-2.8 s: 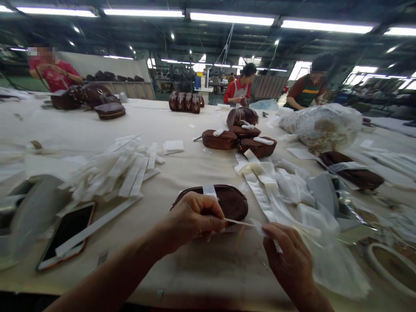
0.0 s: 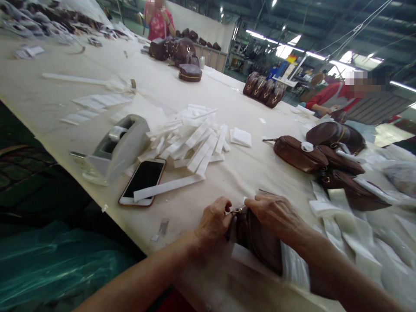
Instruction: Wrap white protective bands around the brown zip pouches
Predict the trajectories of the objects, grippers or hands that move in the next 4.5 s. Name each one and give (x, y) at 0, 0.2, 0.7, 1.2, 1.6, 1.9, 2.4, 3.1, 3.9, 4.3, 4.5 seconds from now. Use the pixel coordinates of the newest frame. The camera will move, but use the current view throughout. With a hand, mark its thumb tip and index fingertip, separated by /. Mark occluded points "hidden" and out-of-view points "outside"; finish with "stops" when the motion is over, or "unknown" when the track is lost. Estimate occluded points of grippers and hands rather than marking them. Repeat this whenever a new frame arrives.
small white tag with string: (246, 202) (245, 201) (243, 200) (236, 208) (229, 206) (228, 206) (229, 210) (231, 210) (250, 213) (236, 202) (240, 209)
left hand: (230, 213)/(232, 210) (228, 216)/(232, 205) (231, 218)/(230, 212) (226, 211)/(223, 218) (219, 200)/(217, 208) (219, 201)/(218, 209) (226, 209)/(227, 211) (227, 208)/(226, 208) (227, 206)/(227, 193) (237, 211)/(233, 189) (241, 216)/(234, 189)
right hand: (257, 206)/(253, 213) (256, 204)/(253, 210) (248, 205)/(246, 210) (243, 206)/(242, 212) (235, 210)/(236, 214) stops

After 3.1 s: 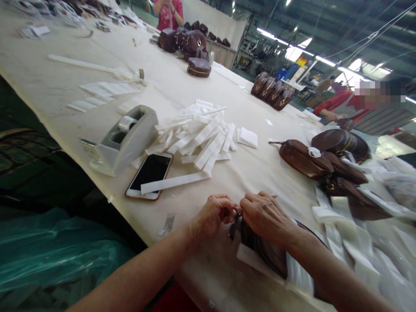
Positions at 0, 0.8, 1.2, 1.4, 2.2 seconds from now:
small white tag with string: (238, 211) (258, 215) (244, 203) (248, 210) (237, 202)
left hand: (236, 208)/(234, 208) (235, 206)/(235, 193) (247, 213)/(241, 189) (250, 218)/(243, 189) (237, 204)/(237, 187)

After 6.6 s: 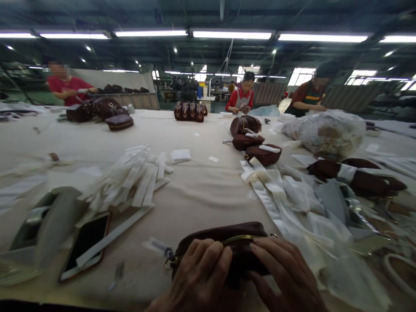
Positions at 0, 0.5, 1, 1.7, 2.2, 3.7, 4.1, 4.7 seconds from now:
brown zip pouch: (222, 256) (224, 257) (222, 248) (211, 223) (214, 230) (213, 227) (220, 233) (227, 232)
narrow white foam strip: hidden hidden hidden hidden hidden hidden (139, 184) (236, 222)
left hand: (234, 275)/(232, 253) (217, 257)/(213, 256) (212, 234)/(209, 224) (226, 248)/(221, 232) (216, 246)/(219, 244) (147, 188)/(142, 187) (148, 190)/(145, 190) (205, 210)/(214, 210)
right hand: (261, 270)/(253, 258) (244, 257)/(244, 242) (234, 234)/(231, 221) (223, 211)/(222, 211) (224, 224)/(226, 225) (225, 221)/(225, 218) (226, 224)/(227, 220) (234, 225)/(251, 192)

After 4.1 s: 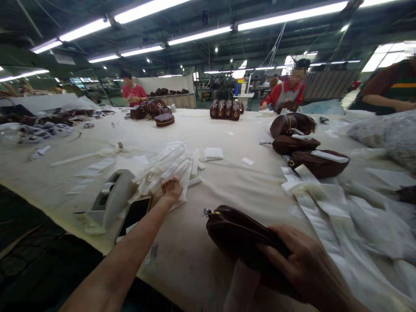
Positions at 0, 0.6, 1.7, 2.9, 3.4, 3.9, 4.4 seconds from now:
brown zip pouch: (254, 250) (266, 255) (263, 239) (266, 236) (262, 236) (258, 234) (256, 236)
narrow white foam strip: (174, 176) (279, 246) (263, 223) (266, 220) (258, 220) (252, 219) hidden
translucent white wrapping band: hidden hidden hidden (365, 223) (351, 208) (267, 228) (239, 227)
left hand: (181, 182)/(178, 182) (240, 219)/(250, 223) (259, 232)/(263, 213) (254, 226)/(261, 211) (253, 225)/(260, 211) (254, 228)/(260, 207) (253, 232)/(257, 205)
right hand: (263, 242)/(264, 236) (276, 249)/(305, 212) (276, 235)/(277, 237) (345, 220)/(349, 225) (344, 204)/(351, 215) (273, 243)/(262, 238) (265, 239)/(246, 234)

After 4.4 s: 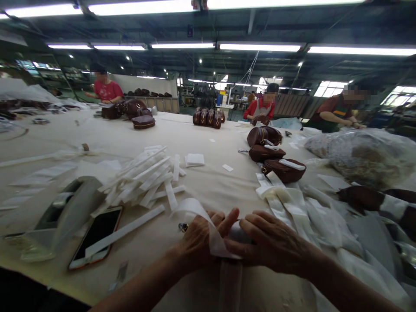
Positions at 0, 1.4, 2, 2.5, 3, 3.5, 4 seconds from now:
brown zip pouch: (233, 241) (239, 249) (243, 275) stops
translucent white wrapping band: (218, 234) (221, 229) (229, 241) (228, 239) (242, 246) (238, 253) (237, 257)
left hand: (231, 238)/(234, 211) (227, 215)/(235, 202) (238, 235)/(238, 235) (236, 237)/(235, 238) (232, 235)/(234, 234) (228, 232)/(230, 229) (229, 236)/(232, 233)

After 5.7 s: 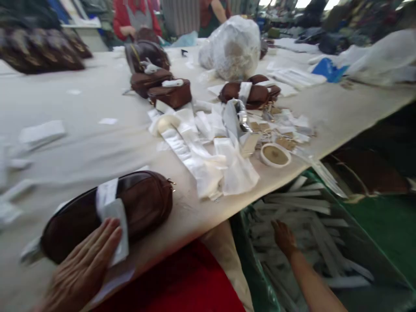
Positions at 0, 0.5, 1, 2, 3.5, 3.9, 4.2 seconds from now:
brown zip pouch: hidden (121, 215) (117, 215) (112, 212) (115, 209) stops
narrow white foam strip: hidden hidden (76, 199) (81, 197) (89, 191) stops
translucent white wrapping band: hidden (105, 201) (101, 202) (94, 201) (102, 203) (106, 202) (102, 202)
wide white foam strip: hidden hidden hidden (144, 236) (113, 250) (117, 247) (111, 247)

